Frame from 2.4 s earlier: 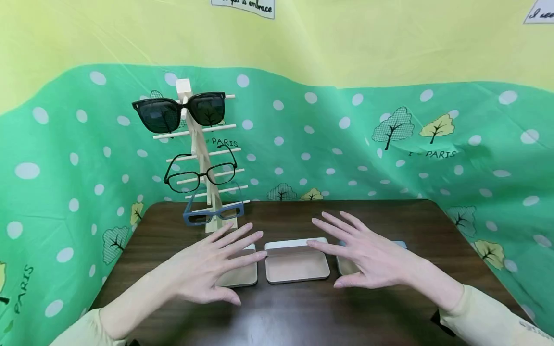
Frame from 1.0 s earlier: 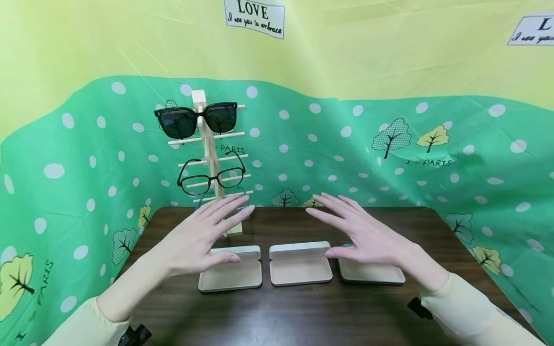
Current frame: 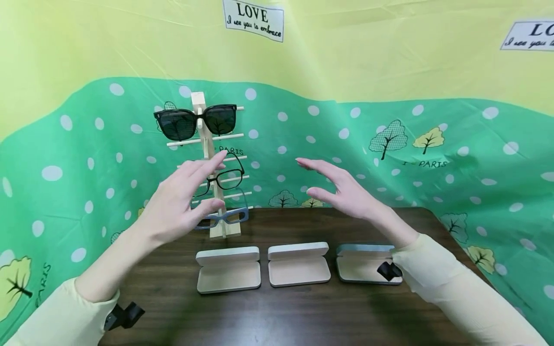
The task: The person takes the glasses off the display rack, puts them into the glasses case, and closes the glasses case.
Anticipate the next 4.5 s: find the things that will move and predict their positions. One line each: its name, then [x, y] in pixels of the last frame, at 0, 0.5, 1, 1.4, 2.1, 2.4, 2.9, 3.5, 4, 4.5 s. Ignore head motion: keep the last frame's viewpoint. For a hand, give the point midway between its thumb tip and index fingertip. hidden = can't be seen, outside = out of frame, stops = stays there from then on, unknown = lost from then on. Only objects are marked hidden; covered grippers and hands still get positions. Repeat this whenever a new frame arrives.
black sunglasses: [199, 120] [199, 120] [199, 120] [199, 120] [198, 121] [197, 121] [196, 115] [208, 113] [244, 134] [274, 162]
left hand: [233, 177] [197, 138] [161, 115] [147, 112] [163, 119] [165, 118] [162, 112] [172, 107] [209, 124] [238, 147]
right hand: [311, 176] [300, 143] [277, 123] [262, 114] [242, 108] [238, 108] [238, 103] [256, 102] [290, 122] [317, 152]

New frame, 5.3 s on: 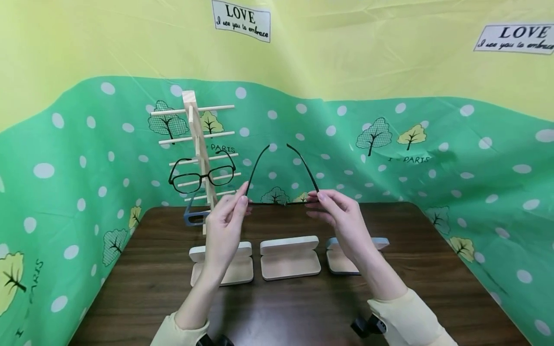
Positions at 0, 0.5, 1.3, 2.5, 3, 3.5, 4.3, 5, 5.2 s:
black sunglasses: [281, 202] [287, 220] [292, 239] [290, 243] stops
left hand: [254, 190] [266, 209] [271, 230] [269, 235] stops
right hand: [322, 194] [327, 214] [331, 234] [327, 237] stops

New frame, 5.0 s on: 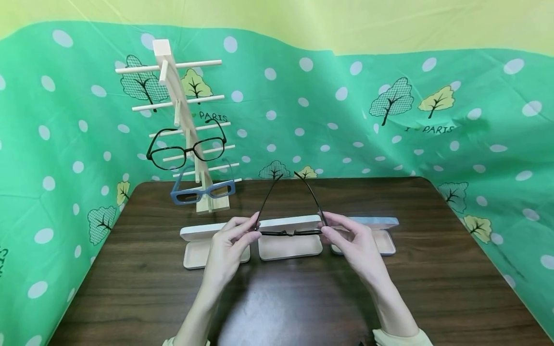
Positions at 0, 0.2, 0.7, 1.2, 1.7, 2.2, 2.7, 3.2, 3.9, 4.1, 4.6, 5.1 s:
left hand: [267, 223] [267, 224] [267, 225] [269, 227] [270, 227] [271, 229] [271, 230] stops
right hand: [333, 223] [332, 223] [332, 223] [332, 221] [330, 222] [329, 222] [328, 223] [328, 223] [325, 227] stops

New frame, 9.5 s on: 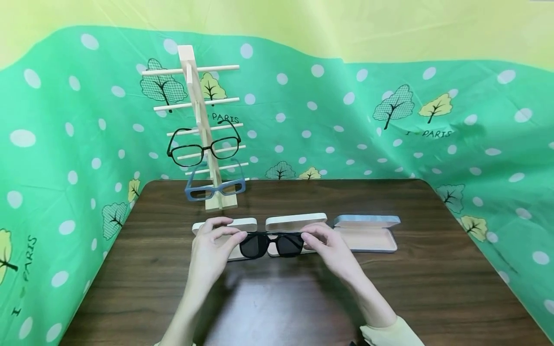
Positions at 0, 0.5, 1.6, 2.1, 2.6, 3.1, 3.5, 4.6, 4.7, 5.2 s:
black sunglasses: [272, 243] [246, 244] [227, 246] stops
left hand: [251, 236] [224, 238] [208, 240] [208, 240] [207, 239] [206, 239] [206, 240] [204, 240] [203, 240] [200, 227]
right hand: [309, 237] [283, 237] [264, 237] [262, 239] [262, 237] [262, 237] [263, 237] [262, 238] [263, 239] [263, 226]

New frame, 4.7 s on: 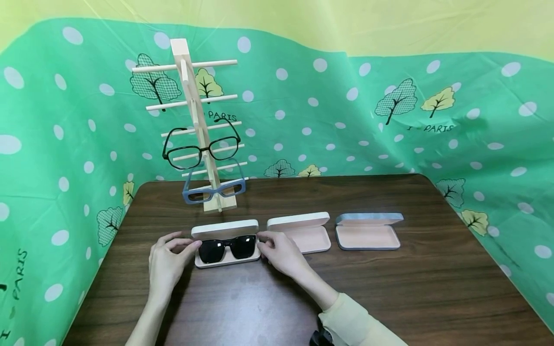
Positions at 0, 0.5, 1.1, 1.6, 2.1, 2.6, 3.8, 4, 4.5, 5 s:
black sunglasses: [228, 248] [228, 248] [228, 248] [228, 248] [228, 248] [228, 250] [245, 278] [249, 280] [271, 281] [290, 277]
white glasses case: [226, 243] [226, 243] [226, 243] [227, 244] [227, 244] [227, 246] [244, 272] [247, 276] [269, 275] [290, 272]
white glasses case: [299, 234] [299, 234] [299, 234] [299, 234] [299, 234] [299, 234] [313, 233] [312, 232] [300, 232] [300, 232]
left hand: [203, 244] [199, 231] [200, 227] [203, 231] [202, 232] [203, 234] [219, 264] [223, 267] [246, 266] [268, 260]
right hand: [264, 240] [265, 228] [258, 223] [258, 225] [256, 224] [257, 227] [277, 254] [282, 257] [304, 257] [326, 255]

